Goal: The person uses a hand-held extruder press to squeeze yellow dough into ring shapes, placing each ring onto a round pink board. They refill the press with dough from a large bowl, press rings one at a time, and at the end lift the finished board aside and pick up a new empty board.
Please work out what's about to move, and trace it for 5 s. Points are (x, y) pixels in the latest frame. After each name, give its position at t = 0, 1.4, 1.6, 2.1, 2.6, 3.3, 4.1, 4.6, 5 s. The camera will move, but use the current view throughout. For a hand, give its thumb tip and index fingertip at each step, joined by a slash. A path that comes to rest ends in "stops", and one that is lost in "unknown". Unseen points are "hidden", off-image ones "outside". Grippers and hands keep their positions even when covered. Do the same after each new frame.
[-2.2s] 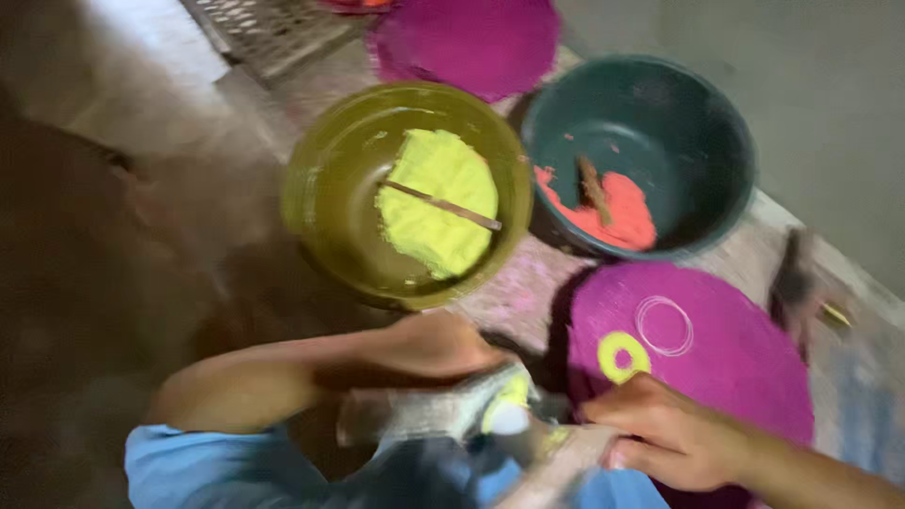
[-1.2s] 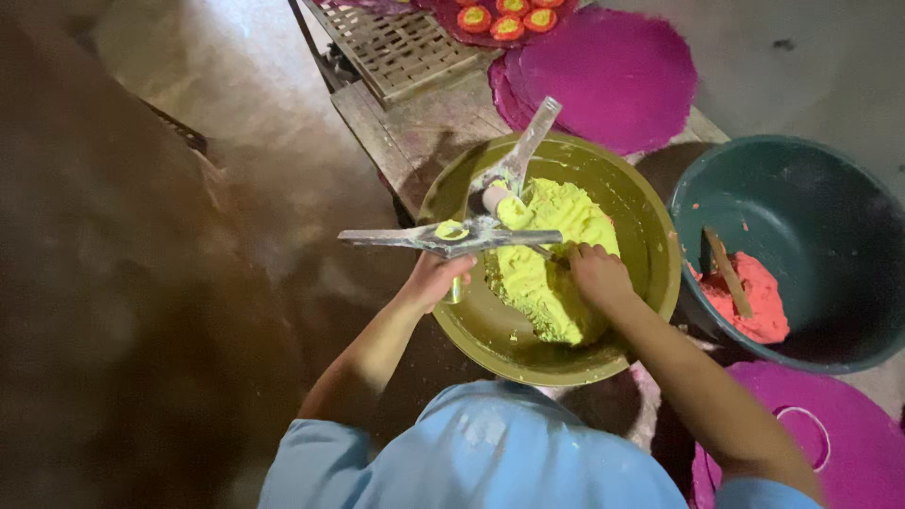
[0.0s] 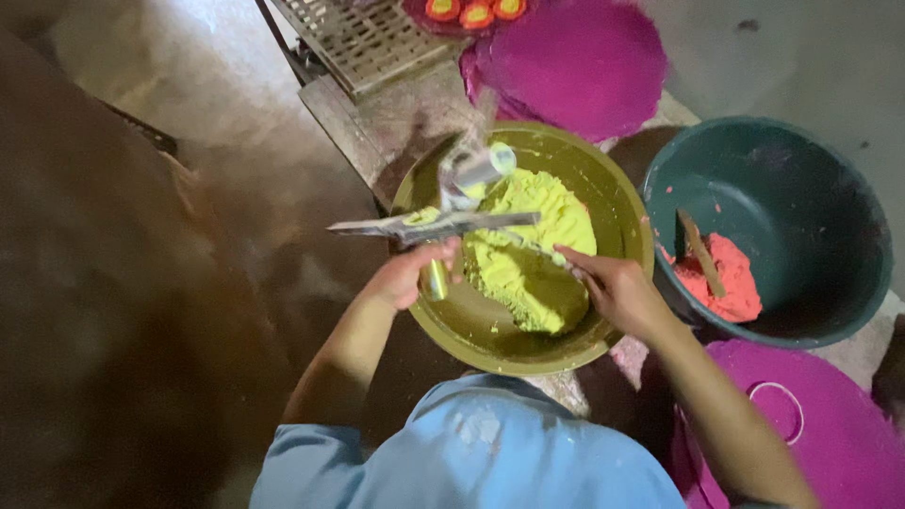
metal dough extruder press: (445, 215) (435, 207) (479, 249) (461, 218) (482, 205) (505, 264) (501, 247) (488, 219) (475, 199)
long metal knife: (540, 250) (549, 244) (575, 259) (560, 241) (553, 233) (648, 291) (526, 260) (494, 193) (526, 212)
left hand: (447, 252)/(457, 239) (453, 218)/(437, 181) (487, 257)/(491, 217) (490, 248)/(477, 207) (493, 231)/(475, 169) (509, 277)/(511, 229) (503, 263)/(516, 207) (493, 230)/(485, 188) (488, 216)/(465, 159)
right hand: (579, 272)/(563, 243) (595, 248)/(574, 254) (603, 260)/(588, 269) (609, 278)/(597, 250) (569, 278)/(560, 247) (561, 296)/(560, 284) (567, 287)/(564, 275) (553, 280)/(535, 217) (556, 270)/(551, 241)

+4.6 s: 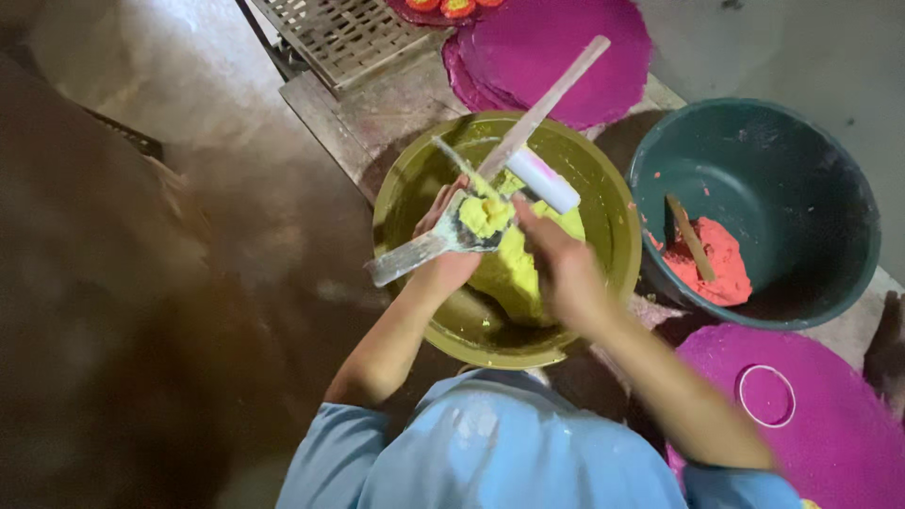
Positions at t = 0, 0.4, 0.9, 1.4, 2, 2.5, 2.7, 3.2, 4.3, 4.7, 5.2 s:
metal dough extruder press: (475, 209) (461, 189) (474, 177) (652, 416) outside outside outside outside outside outside (760, 501)
long metal knife: (478, 182) (513, 202) (520, 253) stops
round pink board: (785, 424) (785, 424) (785, 424) (785, 424) (785, 424) outside outside outside (822, 507) stops
left hand: (481, 221)/(470, 178) (475, 206)/(448, 149) (483, 231)/(482, 213) (638, 438)/(645, 409) (710, 472)/(744, 461) (698, 395)/(698, 381) (684, 421)/(682, 398) (652, 446)/(645, 412) (740, 433)/(780, 432) (760, 399)/(788, 406) (703, 362)/(716, 373)
right hand: (541, 268)/(520, 205) (545, 259)/(539, 230) (574, 242)/(567, 205) outside/(796, 482) outside outside outside outside outside outside outside

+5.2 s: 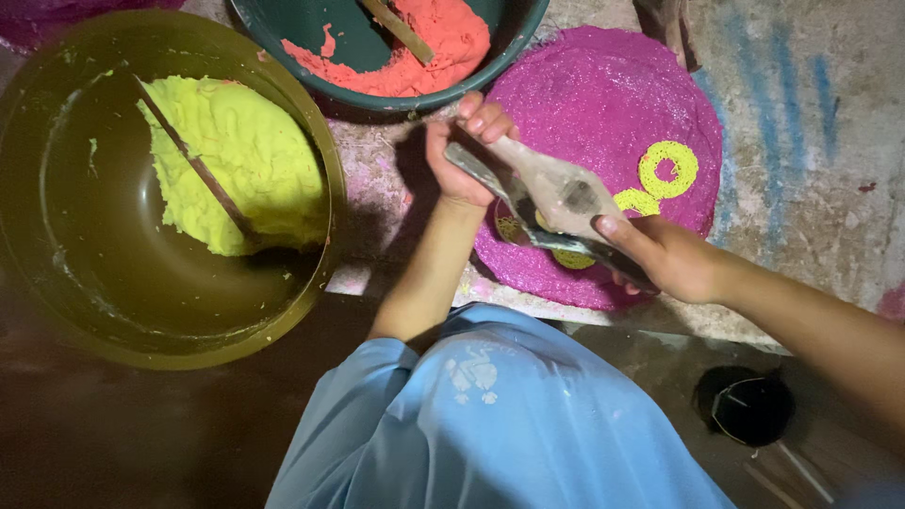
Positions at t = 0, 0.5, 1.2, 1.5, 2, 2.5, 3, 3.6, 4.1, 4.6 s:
metal dough extruder press: (559, 201) (544, 174) (714, 188) (763, 230) (764, 250) (745, 247) (732, 246) (751, 254) (747, 246) (607, 208)
round pink board: (597, 164) (597, 164) (597, 164) (597, 164) (611, 181) (608, 180) (612, 179) (604, 183) (614, 190) (620, 194)
thin white guide ring: (518, 219) (518, 219) (529, 215) (544, 195) (574, 226) stops
left hand: (445, 116)/(462, 116) (428, 80)/(449, 92) (521, 246)/(531, 153) (530, 227)/(532, 126) (491, 209)/(494, 151) (505, 239)/(519, 215) (512, 211)/(502, 169) (513, 142)/(503, 115) (514, 174)/(487, 129) (475, 81)/(515, 111)
right hand: (607, 219)/(613, 270) (586, 203)/(584, 220) (790, 244)/(702, 232) (824, 306)/(698, 286) (807, 330)/(703, 287) (792, 320)/(688, 282) (781, 318)/(689, 283) (791, 327)/(697, 276) (790, 317)/(695, 277) (656, 227)/(649, 278)

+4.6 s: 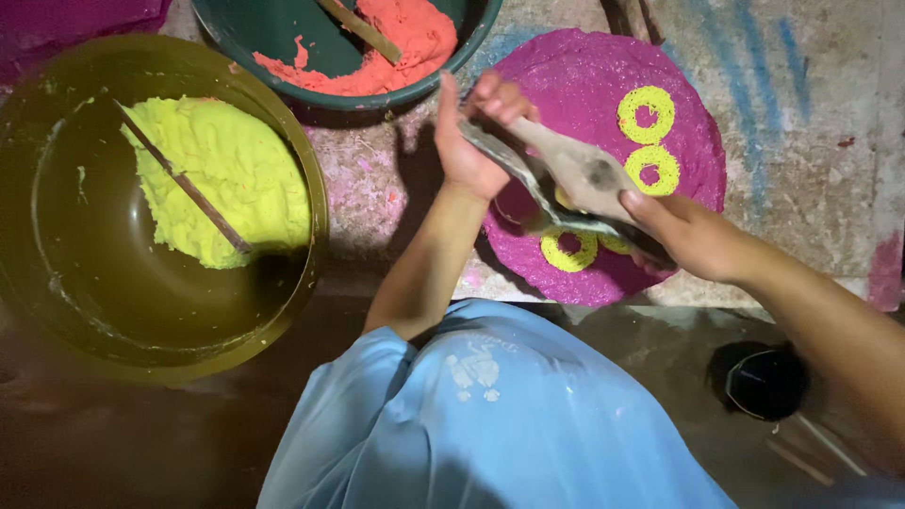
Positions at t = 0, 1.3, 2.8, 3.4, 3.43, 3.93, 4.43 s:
metal dough extruder press: (580, 184) (582, 175) (396, 232) (362, 225) (363, 225) (365, 219) (318, 232)
thin white guide ring: (520, 198) (520, 198) (587, 181) (582, 181) (581, 180) (582, 181) (571, 158)
left hand: (437, 71)/(479, 96) (457, 108)/(498, 107) (448, 256)/(479, 213) (400, 236)/(392, 202) (401, 235)/(393, 202) (409, 241)/(399, 202) (385, 282)/(406, 226)
right hand: (629, 198)/(631, 251) (635, 194)/(640, 203) (573, 200)/(568, 186) (573, 184)/(572, 179) (574, 182)/(573, 178) (562, 188)/(564, 176) (784, 190)/(817, 180)

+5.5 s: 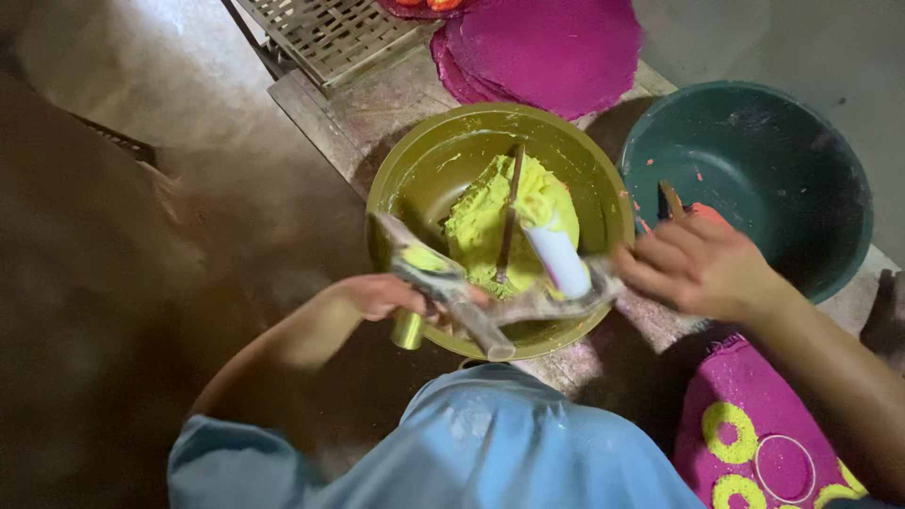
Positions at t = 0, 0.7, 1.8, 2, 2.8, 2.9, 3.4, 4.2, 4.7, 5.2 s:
metal dough extruder press: (474, 294) (423, 225) (426, 226) (421, 228) (384, 226) (385, 224) (411, 212) (460, 229) (485, 233) (467, 226)
long metal knife: (511, 215) (566, 200) (570, 239) (552, 225) (553, 251) (553, 254) (554, 271) (545, 259) (506, 244) (536, 241)
left hand: (426, 315)/(479, 301) (428, 261)/(431, 252) (434, 264)/(439, 254) (427, 267)/(434, 256) (413, 226)/(376, 194) (417, 226)/(373, 193) (418, 215)/(399, 179) (475, 241)/(472, 203) (491, 252)/(496, 201) (485, 244)/(489, 209)
right hand: (631, 271)/(618, 252) (572, 210)/(575, 182) (588, 256)/(578, 228) (567, 243)/(561, 217) (486, 241)/(487, 234) (483, 264)/(489, 266) (594, 273)/(568, 270) (630, 286)/(607, 265) (565, 276)/(555, 259) (620, 267)/(591, 246)

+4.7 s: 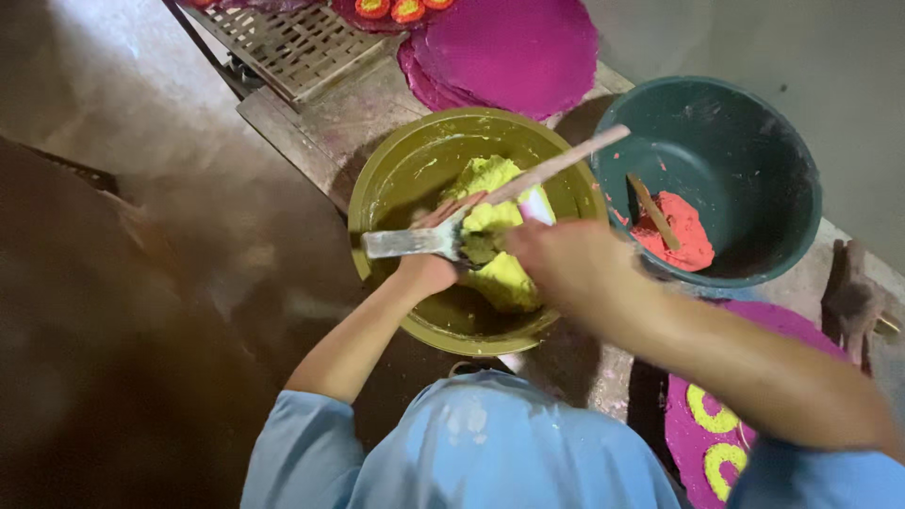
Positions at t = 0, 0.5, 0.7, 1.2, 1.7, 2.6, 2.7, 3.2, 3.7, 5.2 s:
metal dough extruder press: (467, 233) (449, 228) (475, 240) (457, 237) (441, 236) (433, 189) (432, 182) (467, 187) (709, 416) (805, 473)
long metal knife: (489, 240) (518, 235) (502, 253) (481, 248) (473, 241) (504, 211) (492, 225) (510, 239) stops
left hand: (474, 251)/(475, 202) (468, 244)/(469, 210) (491, 272)/(486, 224) (470, 263)/(479, 204) (465, 251)/(460, 192) (455, 202)/(398, 134) (451, 193)/(417, 135) (477, 235)/(478, 220) (674, 416)/(683, 398) (740, 346)/(757, 352)
right hand: (547, 266)/(536, 251) (598, 252)/(569, 235) (525, 274)/(511, 258) (504, 264)/(503, 254) (519, 257)/(512, 242) (518, 247)/(510, 216) (504, 241)/(500, 216) (552, 230)/(570, 178) outside outside

